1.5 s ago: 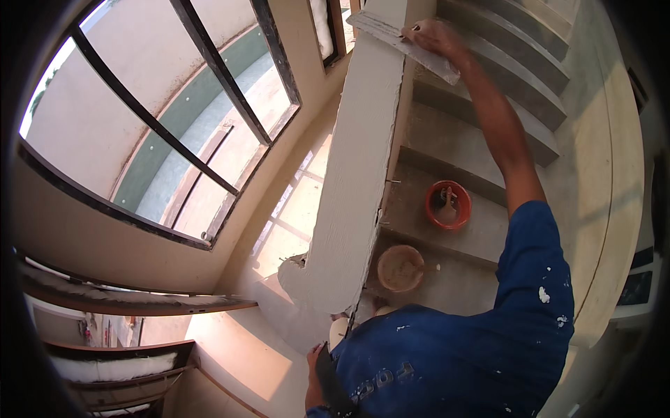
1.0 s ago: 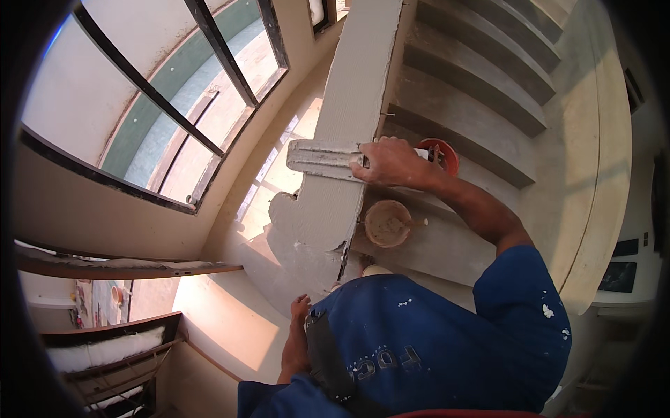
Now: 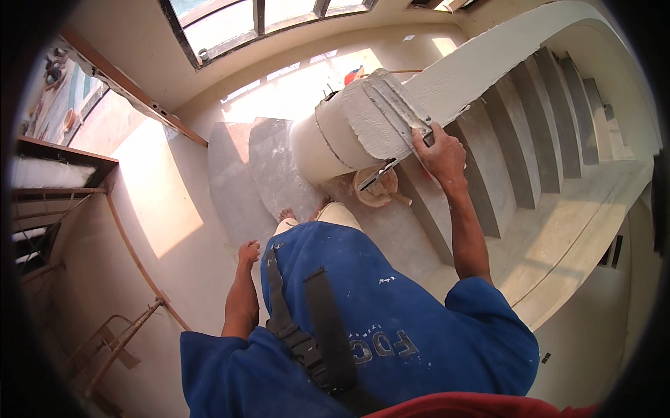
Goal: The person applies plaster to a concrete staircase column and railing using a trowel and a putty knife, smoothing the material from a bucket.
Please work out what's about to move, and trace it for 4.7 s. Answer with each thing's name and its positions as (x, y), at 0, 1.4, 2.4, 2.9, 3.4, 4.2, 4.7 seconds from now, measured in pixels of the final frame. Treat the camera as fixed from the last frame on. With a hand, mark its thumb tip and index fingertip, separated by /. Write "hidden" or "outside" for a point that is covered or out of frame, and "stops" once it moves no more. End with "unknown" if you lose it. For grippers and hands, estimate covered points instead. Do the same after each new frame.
long rectangular finishing trowel: (403, 113) (535, 63) (460, 80) (467, 96) stops
left hand: (258, 244)/(257, 240) (266, 245)/(264, 242) (269, 237)/(267, 234) (264, 240)/(262, 237) (276, 251)/(273, 248) (290, 287)/(277, 289) (272, 294)/(267, 292)
right hand: (417, 132)/(431, 135) (535, 58)/(545, 67) (459, 94)/(482, 85) (467, 129)/(499, 113) (414, 202)/(417, 200) (349, 196)/(356, 192) (352, 192)/(362, 186)

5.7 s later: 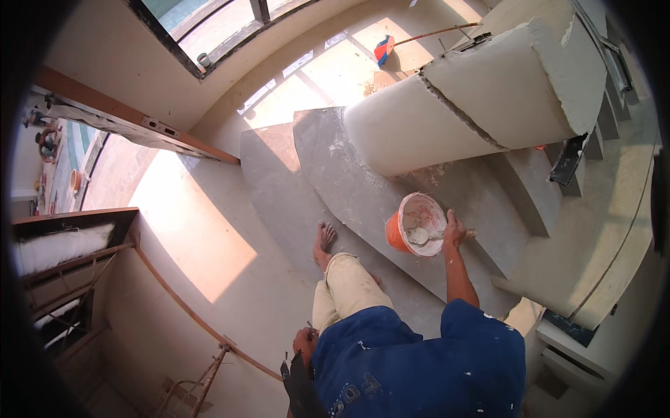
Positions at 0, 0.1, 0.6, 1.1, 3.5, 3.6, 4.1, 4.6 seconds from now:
plaster-coated orange bucket: (419, 225) (405, 231) (383, 196) (369, 181) (374, 191) (374, 191) (367, 190) (354, 182)
pointed trowel with wooden handle: (433, 237) (421, 243) (389, 212) (367, 208) (370, 210) (371, 208) (375, 226) (392, 243)
left hand: (319, 336)/(314, 336) (297, 325)/(292, 324) (250, 312)/(246, 311) (231, 250)/(227, 253) (209, 175)/(219, 143) (330, 143)/(342, 127) (354, 157)/(357, 164) (340, 149)/(343, 155)
right hand: (453, 216)/(449, 226) (433, 218)/(430, 229) (408, 210)/(399, 222) (345, 194)/(351, 190) (364, 220)/(373, 221) (366, 221)/(375, 223) (375, 252)/(385, 244) (374, 265)/(379, 265)

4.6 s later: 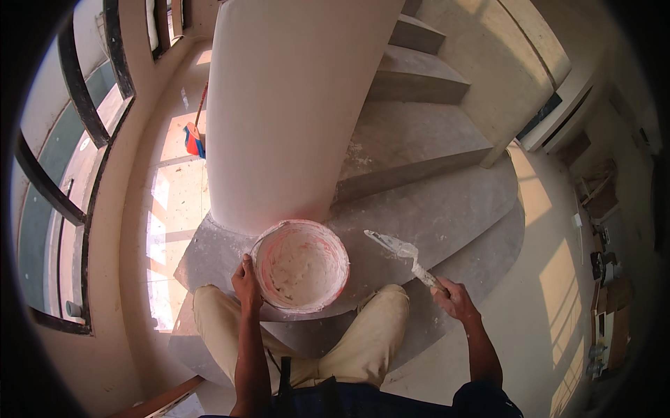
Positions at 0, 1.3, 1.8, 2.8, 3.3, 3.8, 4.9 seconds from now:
plaster-coated orange bucket: (300, 266) (269, 287) (269, 287) (268, 288) (270, 290) (274, 296) (276, 299)
pointed trowel with wooden handle: (409, 256) outside outside outside outside outside outside
left hand: (245, 256)/(257, 259) (220, 270)/(231, 270) (221, 271)/(231, 270) (225, 272)/(233, 272) (228, 273)/(234, 272) (237, 279)/(241, 280) (239, 279)/(242, 278)
right hand: (431, 293)/(432, 285) (441, 41)/outside (438, 41)/outside (431, 43)/outside (438, 46)/outside (439, 52)/outside (445, 49)/outside

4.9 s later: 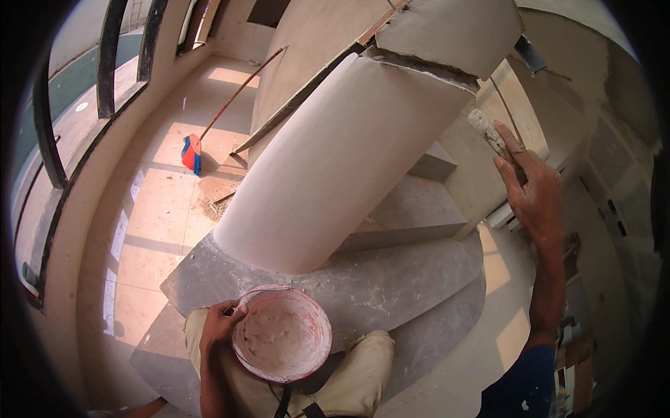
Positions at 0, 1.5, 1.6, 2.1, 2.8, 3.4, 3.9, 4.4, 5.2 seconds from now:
plaster-coated orange bucket: (281, 333) (285, 335) (287, 335) (300, 337) (303, 339) (291, 338) (292, 341) (305, 341) (358, 321)
pointed trowel with wooden handle: (468, 94) (459, 112) (482, 122) (482, 112) (467, 107) (471, 93) (466, 99) (504, 190) (453, 226)
left hand: (246, 308)/(244, 307) (244, 309)/(241, 307) (245, 308)/(243, 306) (238, 304)/(239, 303) (238, 303)/(238, 303) (241, 304)/(241, 302) (242, 304)/(242, 302) (232, 301)/(232, 299) (215, 307)/(217, 308)
right hand: (502, 161)/(503, 125) (496, 183)/(499, 145) (501, 189)/(508, 155) (501, 176)/(508, 145) (496, 171)/(500, 140) (501, 152)/(504, 119) (502, 158)/(502, 127) (482, 226)/(484, 212) (440, 256)/(439, 237)

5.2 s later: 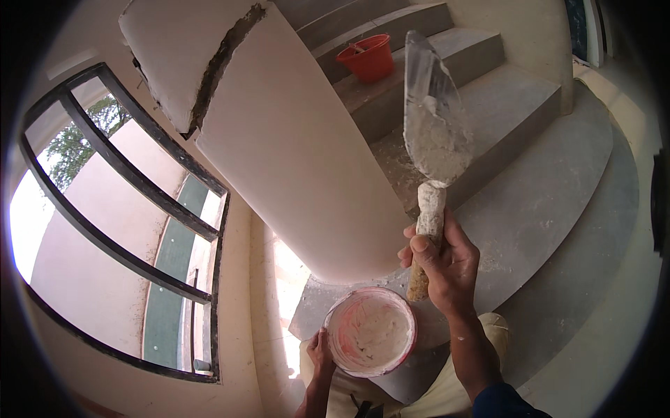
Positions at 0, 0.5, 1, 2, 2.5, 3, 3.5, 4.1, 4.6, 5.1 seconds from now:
plaster-coated orange bucket: (370, 331) (388, 309) stops
pointed trowel with wooden handle: (435, 167) (380, 183) (263, 101) (254, 101) (246, 115) (244, 120) (254, 118) (282, 91) (286, 97) (221, 175)
left hand: (320, 331)/(327, 330) (348, 337)/(339, 334) outside outside outside outside outside outside outside outside
right hand: (418, 235)/(433, 193) (377, 250)/(395, 210) (245, 149)/(291, 94) (228, 145)/(275, 90) (223, 164)/(261, 106) (215, 169)/(257, 117) (218, 162)/(267, 110) (204, 136)/(263, 36) (272, 128)/(289, 63) (202, 238)/(217, 153)

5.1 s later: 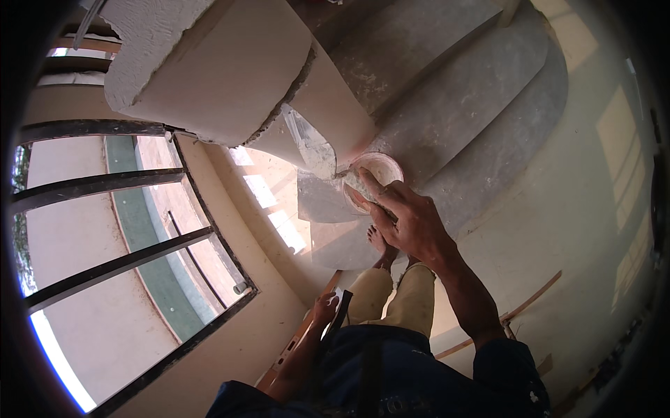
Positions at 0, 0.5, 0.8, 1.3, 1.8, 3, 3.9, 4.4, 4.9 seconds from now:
pointed trowel with wooden handle: (325, 165) (329, 158) (313, 185) (390, 202) (391, 192) stops
left hand: (338, 298)/(335, 294) (338, 298)/(336, 294) (335, 298)/(333, 293) (344, 277)/(341, 272) (361, 265)/(356, 262) (438, 207)/(441, 208) unknown
right hand: (377, 206)/(365, 173) (369, 207)/(368, 169) (356, 232)/(352, 195) (401, 238)/(405, 211) (411, 214)/(418, 191) (466, 31)/(466, 27) (450, 17)/(446, 15) (490, 5)/(487, 3) unknown

